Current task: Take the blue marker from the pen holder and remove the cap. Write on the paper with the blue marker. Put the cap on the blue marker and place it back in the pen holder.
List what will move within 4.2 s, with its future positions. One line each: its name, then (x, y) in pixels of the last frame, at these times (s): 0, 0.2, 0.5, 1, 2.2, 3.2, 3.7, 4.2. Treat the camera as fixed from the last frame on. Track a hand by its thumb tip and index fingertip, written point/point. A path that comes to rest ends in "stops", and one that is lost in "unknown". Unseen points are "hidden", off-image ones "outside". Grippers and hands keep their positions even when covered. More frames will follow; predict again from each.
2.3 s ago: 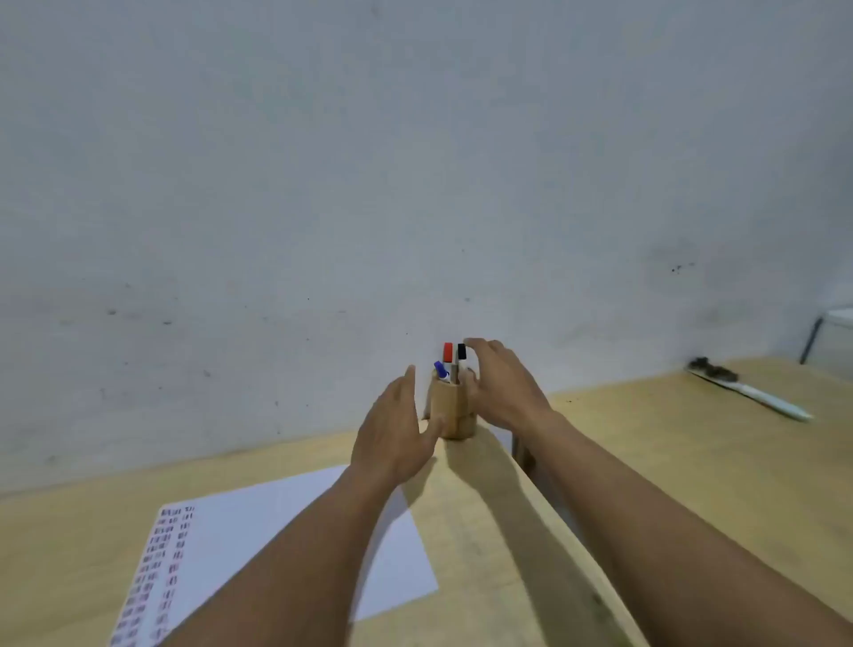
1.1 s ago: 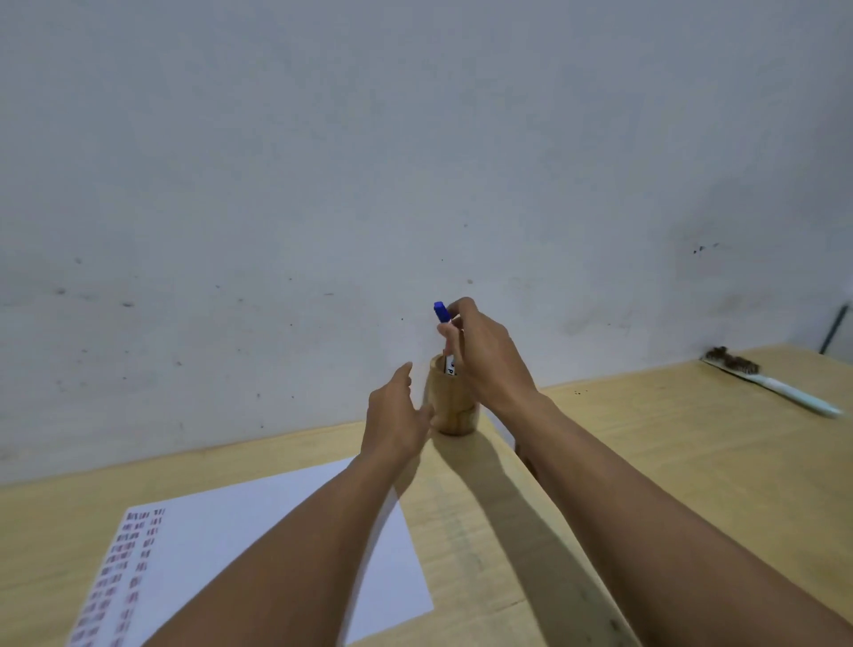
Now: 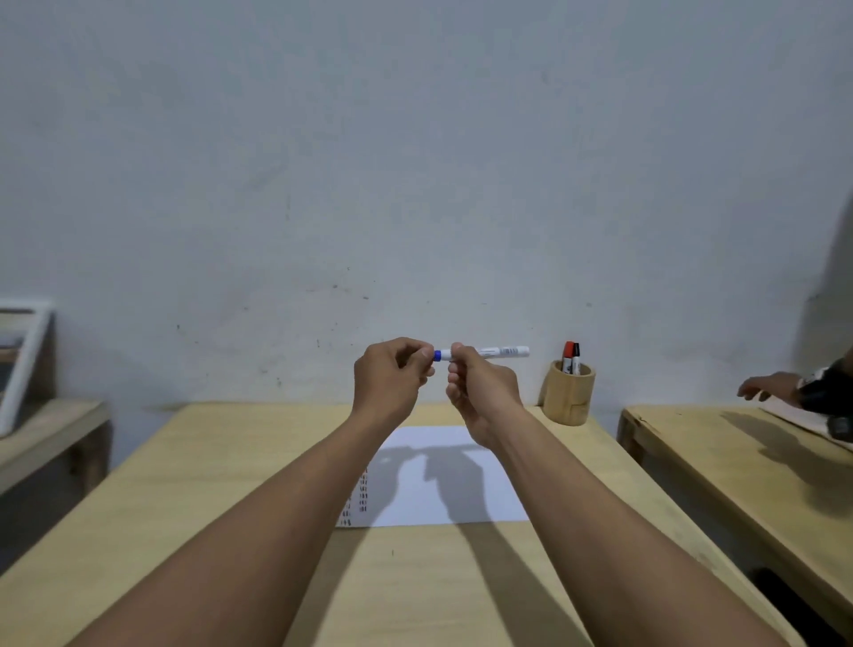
blue marker: (477, 354) (460, 365) (433, 387) (412, 422) (393, 466) (434, 413) (457, 397) (474, 395)
blue marker cap: (435, 355) (399, 368) (339, 417) hidden (324, 457) (370, 415) (410, 397) (457, 383)
left hand: (423, 349)/(434, 354) (388, 361)/(397, 370) (333, 410)/(337, 414) (324, 457)/(326, 438) (315, 486)/(307, 464) (361, 409)/(366, 410) (403, 392)/(410, 392) (446, 368)/(453, 367)
right hand: (454, 351)/(447, 360) (435, 368)/(425, 372) (409, 395)/(405, 399) (380, 437)/(382, 445) (370, 487)/(373, 500) (414, 409)/(408, 418) (437, 390)/(438, 400) (481, 398)/(476, 391)

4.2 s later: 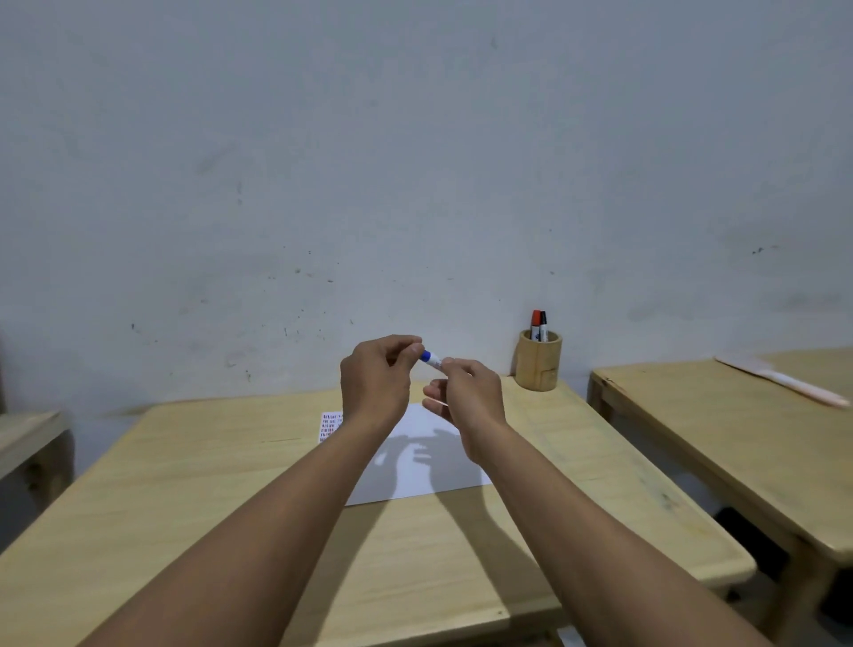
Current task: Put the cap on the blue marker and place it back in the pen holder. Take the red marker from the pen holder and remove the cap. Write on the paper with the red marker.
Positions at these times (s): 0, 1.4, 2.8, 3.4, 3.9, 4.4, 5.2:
blue marker: (443, 367) (548, 322) (528, 332) stops
blue marker cap: (425, 356) (549, 305) (526, 319) stops
red marker: (534, 332) (534, 332) (549, 314) (506, 308) (466, 313) (418, 335) (370, 417)
red marker cap: (536, 319) (536, 319) (549, 294) (489, 308) (421, 316) (354, 346) (292, 445)
left hand: (413, 343)/(420, 341) (554, 366)/(532, 351) (534, 361)/(518, 346) (481, 299)/(483, 293) (431, 314)/(428, 315) (352, 338)/(355, 349) (292, 449)/(282, 418)
right hand: (451, 369)/(446, 364) (545, 322)/(549, 335) (552, 299)/(550, 289) (506, 310)/(495, 315) (452, 306)/(445, 335) (389, 338)/(381, 343) (343, 436)/(344, 442)

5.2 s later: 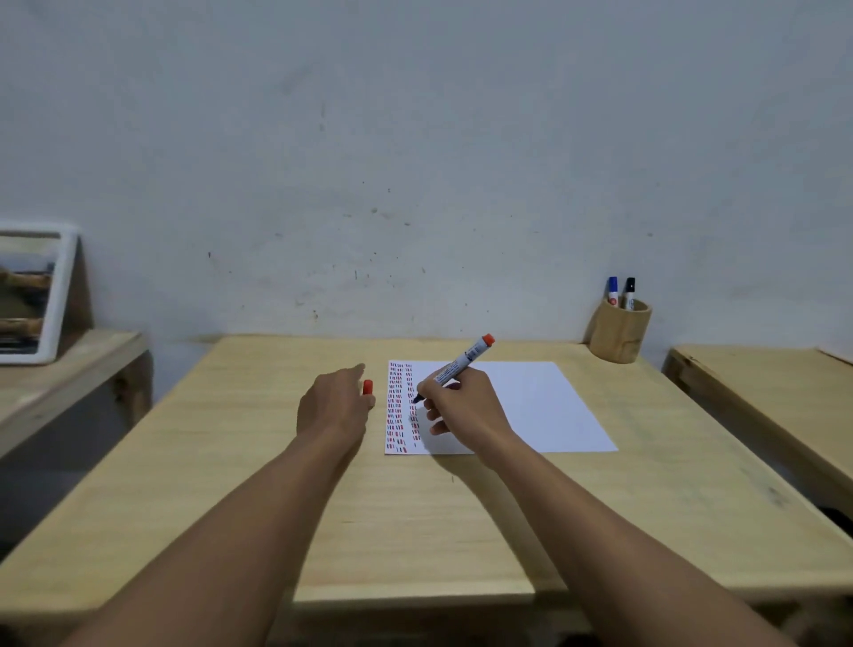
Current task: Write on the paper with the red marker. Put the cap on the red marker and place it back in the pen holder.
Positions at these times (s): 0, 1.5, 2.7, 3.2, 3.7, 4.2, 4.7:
red marker: (454, 368) (468, 387) (537, 329) (565, 333) (601, 312) (661, 265) (613, 303)
red marker cap: (367, 388) (367, 391) (486, 329) (525, 321) (594, 291) (687, 236) (618, 288)
left hand: (367, 392)/(356, 360) (357, 407)/(344, 390) (479, 324)/(483, 326) (528, 308)/(530, 310) (609, 260)/(611, 268) (641, 335)/(599, 303) (626, 347)/(610, 321)
right hand: (425, 385)/(424, 390) (436, 404)/(442, 416) (525, 322)/(511, 329) (558, 317)/(577, 328) (604, 314)/(600, 324) (677, 258)/(679, 246) (629, 301)/(621, 301)

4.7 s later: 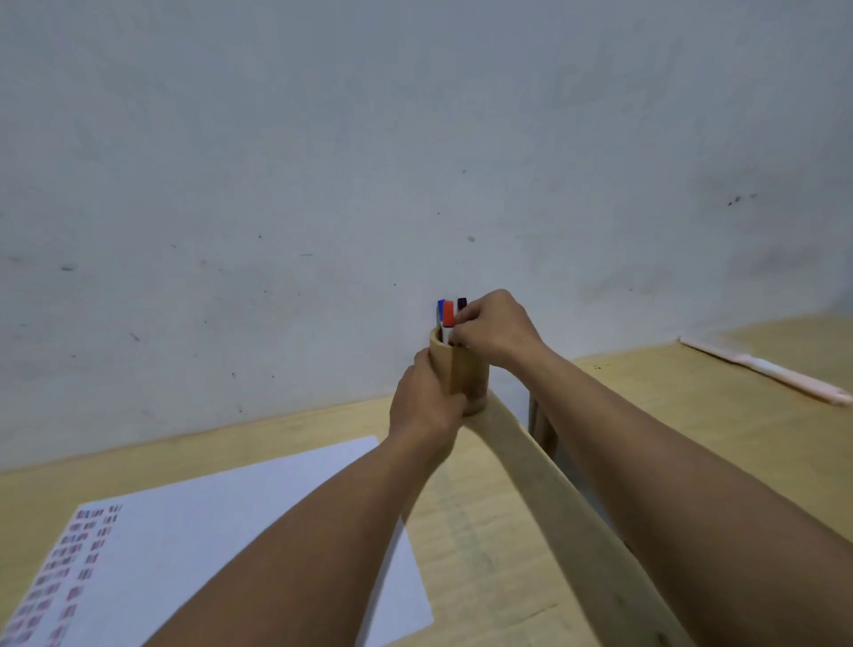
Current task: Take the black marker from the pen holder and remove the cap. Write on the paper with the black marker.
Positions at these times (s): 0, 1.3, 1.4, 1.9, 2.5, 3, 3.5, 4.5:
black marker: (461, 317) (415, 284) (381, 308) (159, 396) (103, 475) (100, 501) (90, 566) outside
black marker cap: (461, 304) (390, 250) (346, 284) (84, 401) outside outside outside outside
left hand: (463, 396)/(443, 360) (362, 364)/(337, 315) (308, 359)/(301, 302) (81, 394)/(87, 397) outside outside outside outside
right hand: (459, 332)/(451, 333) (415, 277)/(406, 267) (381, 308)/(368, 294) (159, 384)/(183, 386) outside outside outside/(24, 639) outside

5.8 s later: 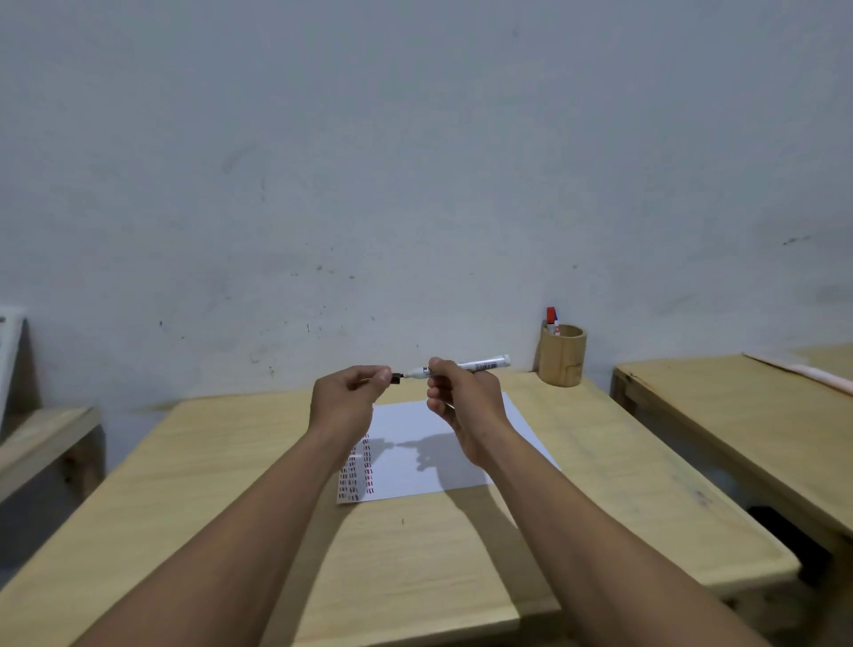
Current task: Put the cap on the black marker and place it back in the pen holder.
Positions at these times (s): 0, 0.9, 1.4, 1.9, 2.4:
black marker: (456, 368) (449, 369) (500, 338) (587, 292) (580, 312)
black marker cap: (396, 378) (432, 359) (488, 313) (602, 264) (582, 296)
left hand: (388, 369)/(391, 370) (428, 343)/(434, 349) (470, 300)/(483, 313) (563, 350)/(535, 330) (578, 344)/(568, 336)
right hand: (430, 365)/(426, 374) (450, 356)/(475, 363) (497, 345)/(498, 355) (591, 282)/(591, 279) (578, 313)/(578, 313)

